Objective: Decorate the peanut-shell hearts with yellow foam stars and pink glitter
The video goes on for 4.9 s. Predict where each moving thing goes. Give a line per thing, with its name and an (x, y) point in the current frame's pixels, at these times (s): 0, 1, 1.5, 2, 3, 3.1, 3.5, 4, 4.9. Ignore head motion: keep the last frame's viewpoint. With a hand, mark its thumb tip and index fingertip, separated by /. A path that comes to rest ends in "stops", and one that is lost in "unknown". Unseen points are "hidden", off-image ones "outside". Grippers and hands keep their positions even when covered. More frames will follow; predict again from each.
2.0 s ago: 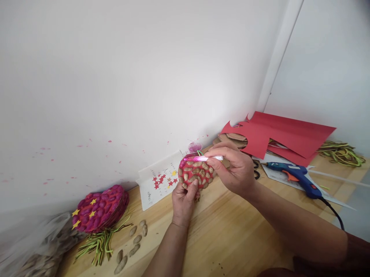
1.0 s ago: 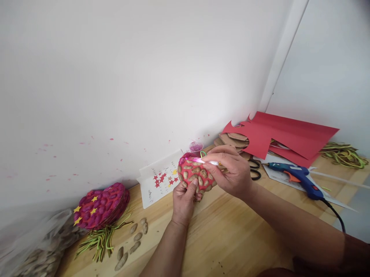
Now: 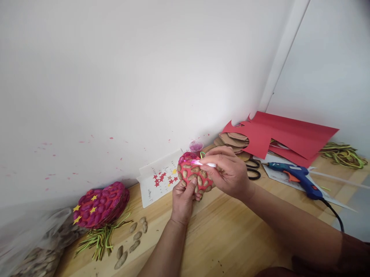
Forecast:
red heart with partly painted peanut shells: (197, 172) (198, 172) (198, 172) (195, 170) (185, 169) (185, 169) (185, 168) (185, 169) (196, 171)
white brush with pink tip: (201, 163) (204, 159) (203, 161) (204, 157) (196, 142) (197, 140) (197, 139) (199, 139) (205, 159)
left hand: (196, 178)/(195, 188) (198, 178)/(195, 187) (198, 178)/(196, 186) (194, 177)/(191, 184) (185, 172)/(183, 181) (186, 172)/(183, 182) (188, 172)/(184, 178) (187, 172)/(186, 180) (198, 178)/(194, 188)
right hand: (205, 164)/(201, 163) (206, 161)/(203, 160) (206, 162)/(202, 161) (211, 156)/(206, 154) (194, 141)/(196, 144) (194, 139)/(196, 141) (195, 138)/(195, 140) (197, 138)/(197, 140) (208, 159)/(203, 158)

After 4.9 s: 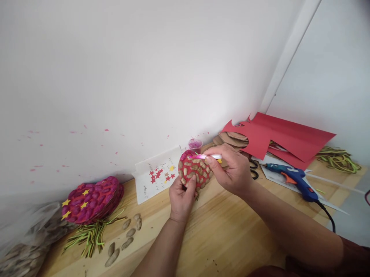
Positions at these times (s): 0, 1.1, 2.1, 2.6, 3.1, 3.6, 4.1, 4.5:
right hand: (209, 157)/(204, 156) (206, 162)/(201, 162) (205, 163)/(202, 161) (208, 159)/(204, 159) (210, 157)/(206, 157) (212, 154)/(209, 154) (215, 152)/(211, 153) (216, 152)/(213, 152)

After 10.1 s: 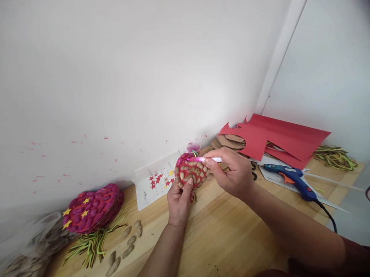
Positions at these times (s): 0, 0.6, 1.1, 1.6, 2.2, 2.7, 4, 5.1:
white brush with pink tip: (205, 159) (205, 159) (205, 159) (202, 161) (202, 160) (203, 159) (200, 162) (198, 165)
right hand: (209, 160)/(205, 159) (209, 158)/(205, 158) (208, 159)/(205, 158) (206, 161)/(202, 160) (207, 160)/(203, 159) (207, 159)/(203, 158) (203, 162)/(200, 162) (201, 165)/(196, 166)

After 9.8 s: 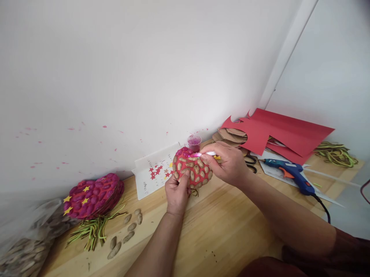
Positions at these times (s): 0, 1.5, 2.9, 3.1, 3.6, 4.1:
red heart with partly painted peanut shells: (192, 168) (192, 168) (192, 167) (193, 167) (188, 164) (169, 190)
white brush with pink tip: (202, 154) (197, 159) (203, 150) (203, 150) (210, 146) (214, 137)
left hand: (189, 171)/(185, 182) (189, 171)/(186, 183) (189, 170)/(185, 180) (189, 170)/(185, 180) (188, 168)/(185, 175) (172, 202)/(168, 200)
right hand: (204, 154)/(201, 155) (200, 160)/(196, 160) (207, 149)/(204, 149) (207, 149)/(204, 148) (216, 143)/(212, 144) (220, 133)/(217, 134)

